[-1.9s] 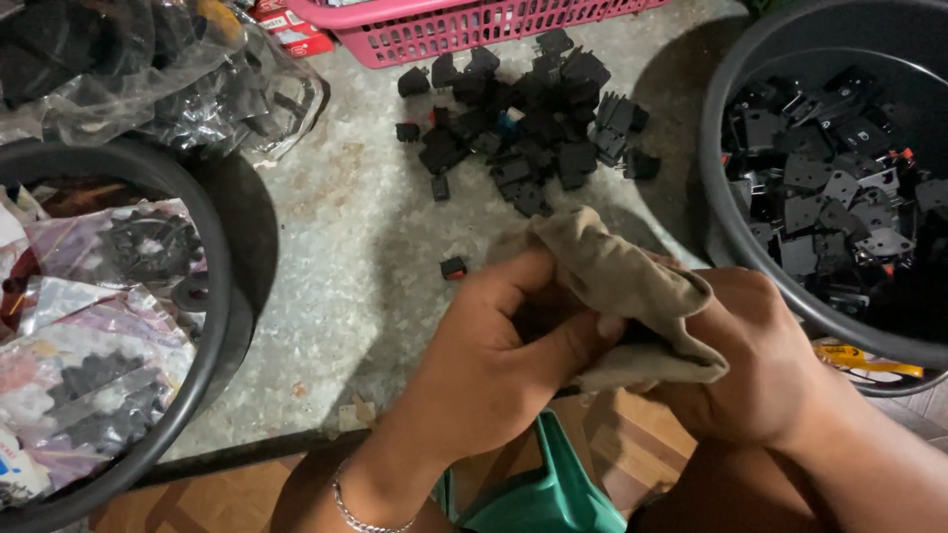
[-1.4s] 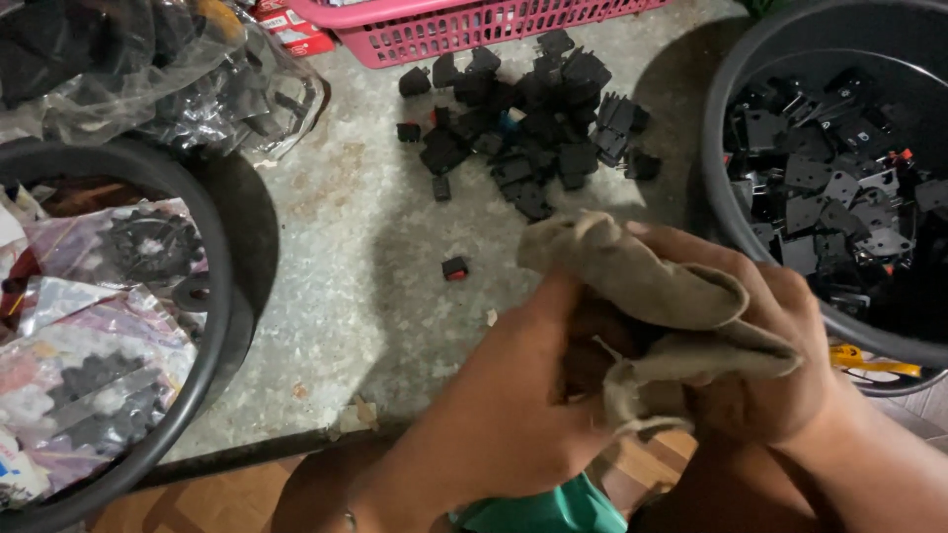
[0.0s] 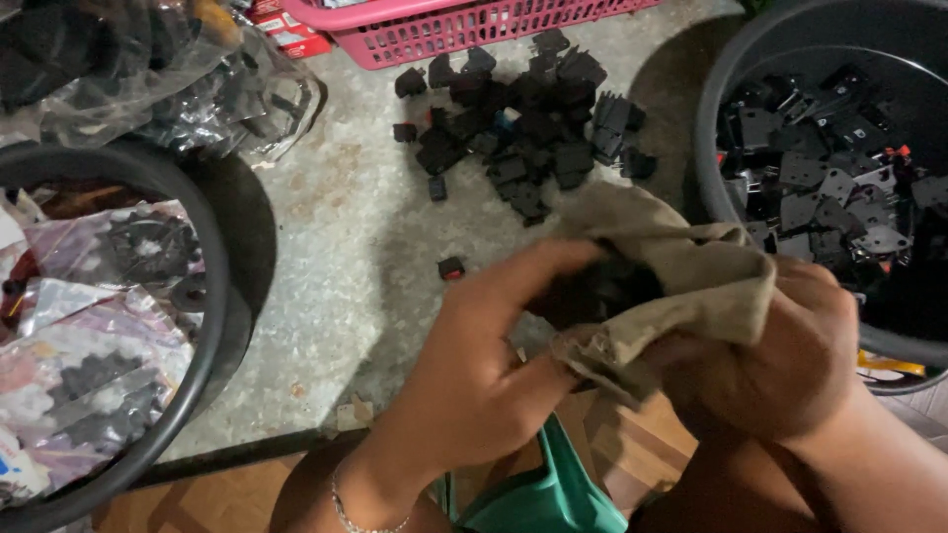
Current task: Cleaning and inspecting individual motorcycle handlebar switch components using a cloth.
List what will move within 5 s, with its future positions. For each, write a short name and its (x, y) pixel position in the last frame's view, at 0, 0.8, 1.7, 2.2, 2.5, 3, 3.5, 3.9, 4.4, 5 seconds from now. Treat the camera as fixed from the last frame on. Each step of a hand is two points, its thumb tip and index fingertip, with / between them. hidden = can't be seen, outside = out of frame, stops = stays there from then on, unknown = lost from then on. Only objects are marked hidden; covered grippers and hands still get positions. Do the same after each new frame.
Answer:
khaki cleaning cloth: (674, 281) (717, 276) (713, 280) (708, 285) (708, 285) (713, 284) (721, 279) (728, 271) (766, 262) (762, 280)
black headlight rocker switch: (610, 289) (521, 270) (508, 286) (499, 288) (498, 293) (527, 279) (543, 310) (542, 290) (569, 266) (585, 285)
left hand: (588, 350)/(614, 262) (475, 294)/(557, 190) (435, 250)/(557, 203) (444, 223)/(497, 253) (439, 229)/(494, 256) (472, 279)/(547, 183) (508, 348)/(586, 238) (577, 339)/(588, 224) (605, 325)/(573, 193) (637, 380)/(585, 236)
right hand: (659, 330)/(694, 317) (752, 284)/(765, 249) (734, 293)/(730, 257) (702, 314)/(716, 258) (728, 312)/(734, 286) (670, 319)/(669, 271) (723, 295)/(754, 244) (720, 289)/(751, 251) (888, 265)/(856, 224) (915, 304)/(818, 199)

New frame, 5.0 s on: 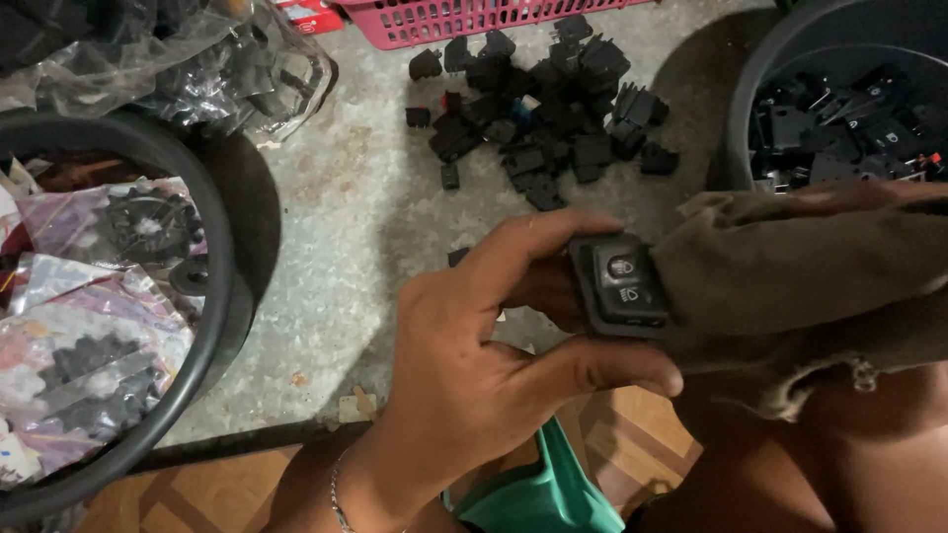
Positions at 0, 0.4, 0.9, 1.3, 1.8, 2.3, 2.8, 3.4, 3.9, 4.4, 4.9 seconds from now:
khaki cleaning cloth: (792, 289) (760, 347) (782, 312) (773, 255) (793, 299) (639, 345) (584, 430) (592, 440) (591, 428) (631, 360) (659, 372)
black headlight rocker switch: (621, 284) (672, 346) (682, 313) (655, 285) (687, 313) (563, 162) (696, 261) hidden hidden hidden hidden
small black switch with red button: (458, 258) (458, 258) (458, 258) (458, 258) (458, 258) (458, 258) (458, 258) (476, 268) (485, 273) (516, 272) (548, 271)
left hand: (670, 386)/(624, 233) (694, 366)/(696, 292) (685, 321)/(710, 255) (669, 338)/(686, 240) (678, 364)/(700, 253) (580, 230)/(570, 124) (698, 300)/(718, 211) (727, 200)/(785, 132) (466, 281)/(481, 269) (582, 346)/(594, 309) (620, 346)/(624, 309)
right hand: outside/(857, 208) (690, 423)/(677, 238) (687, 333)/(723, 248) (726, 300)/(761, 187) (715, 278)/(765, 213) (620, 363)/(616, 298) (628, 422)/(579, 396) (608, 432)/(556, 390) (629, 438)/(549, 386) (602, 378)/(586, 311) (625, 371)/(607, 319)

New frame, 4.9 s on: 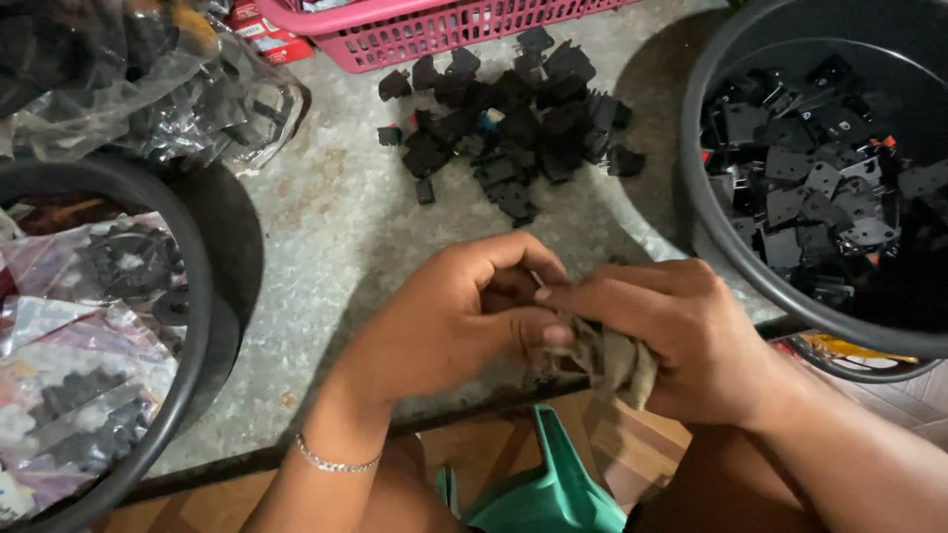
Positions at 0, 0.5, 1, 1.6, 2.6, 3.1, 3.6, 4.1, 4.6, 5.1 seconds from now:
khaki cleaning cloth: (604, 355) (600, 318) (527, 413) (525, 393) hidden hidden (604, 289) (626, 224) (589, 263) (648, 190)
small black switch with red button: (503, 270) (538, 265) (725, 217) (702, 148) (702, 148) (702, 148) (702, 148) (702, 148) (702, 148) hidden
glossy black handlebar switch: hidden hidden hidden hidden hidden hidden (502, 144) (448, 231) hidden hidden
left hand: (565, 334)/(569, 299) (542, 310)/(567, 258) (680, 218)/(703, 94) (483, 196)/(501, 112) (505, 182)/(494, 145) unknown
right hand: (576, 358)/(552, 309) (583, 348)/(577, 273) (568, 402)/(530, 378) (577, 430)/(490, 330) unknown

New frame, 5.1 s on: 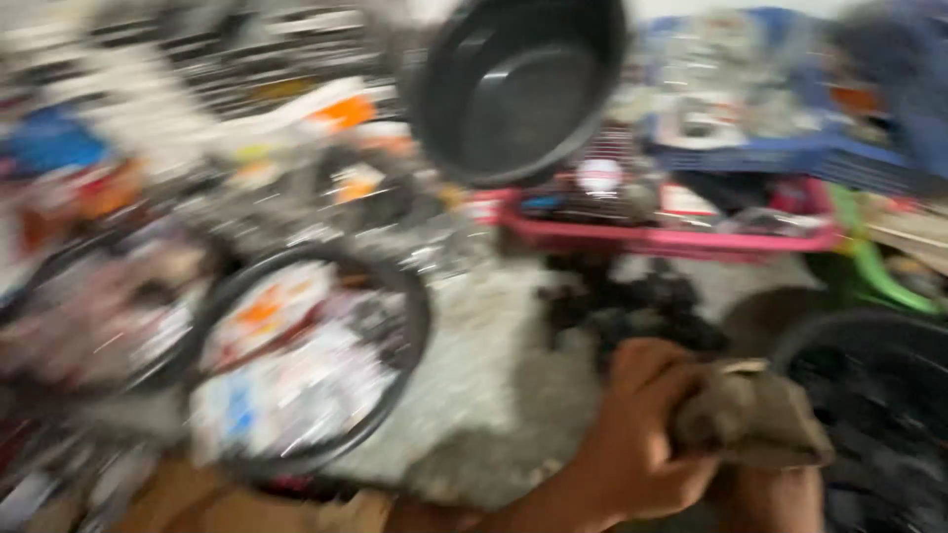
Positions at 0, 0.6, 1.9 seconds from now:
khaki cleaning cloth: (748, 417) (728, 398) (785, 419)
left hand: (722, 442)/(720, 384) (683, 444)/(690, 387) (705, 426)/(730, 360)
right hand: (741, 447)/(752, 441) (730, 419)/(733, 385) (750, 437)/(779, 387)

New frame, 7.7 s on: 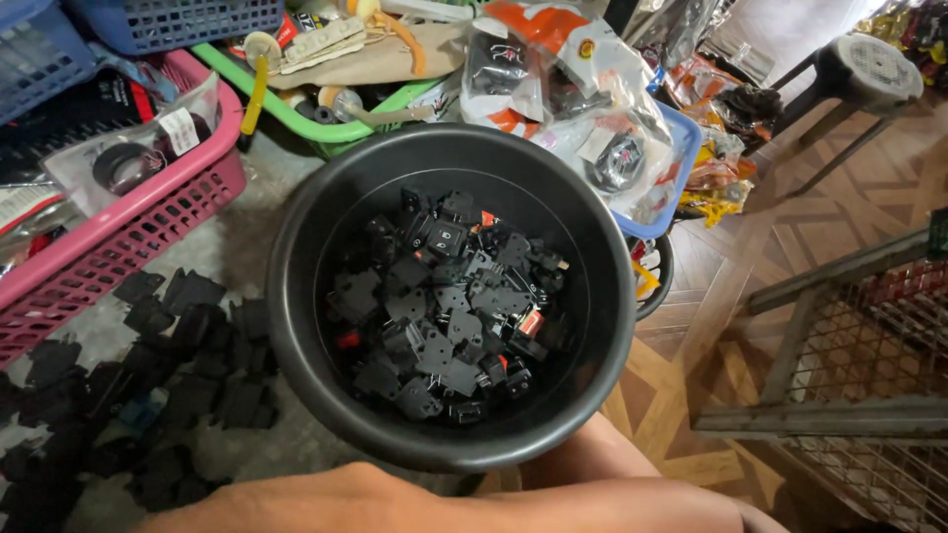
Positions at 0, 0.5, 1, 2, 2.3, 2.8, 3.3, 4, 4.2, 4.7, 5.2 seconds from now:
matte black handlebar switch: hidden hidden hidden outside outside outside outside outside outside outside (85, 509)

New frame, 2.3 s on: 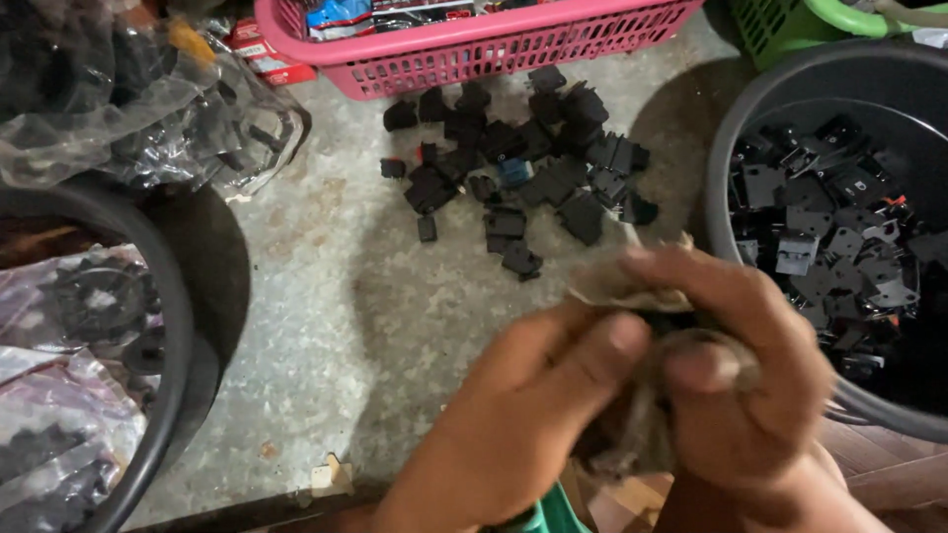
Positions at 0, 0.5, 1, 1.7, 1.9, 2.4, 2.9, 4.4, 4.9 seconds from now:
khaki cleaning cloth: (652, 355) (635, 355) (643, 315) (635, 322) (601, 346) (699, 317) (727, 328) (580, 354) (605, 341)
glossy black handlebar switch: (652, 329) (621, 339) (637, 341) (528, 260) (536, 260) hidden hidden hidden hidden
matte black handlebar switch: (505, 227) (505, 227) (505, 227) (505, 227) (505, 227) (505, 227) (509, 228) (525, 274) (530, 288)
left hand: (622, 341)/(666, 348) (587, 302)/(644, 351) (604, 321)/(598, 386) (464, 226)/(560, 269) (487, 234)/(508, 293) (494, 244)/(523, 211) (511, 295)/(533, 214) (556, 289)/(566, 261) (552, 297)/(573, 289)
right hand: (673, 352)/(626, 271) (591, 367)/(606, 253) (569, 364)/(602, 303) (612, 320)/(624, 257) (561, 374)/(546, 339) (725, 316)/(769, 273) (873, 339)/(867, 246) (578, 348)/(566, 249) (608, 311)/(599, 272)

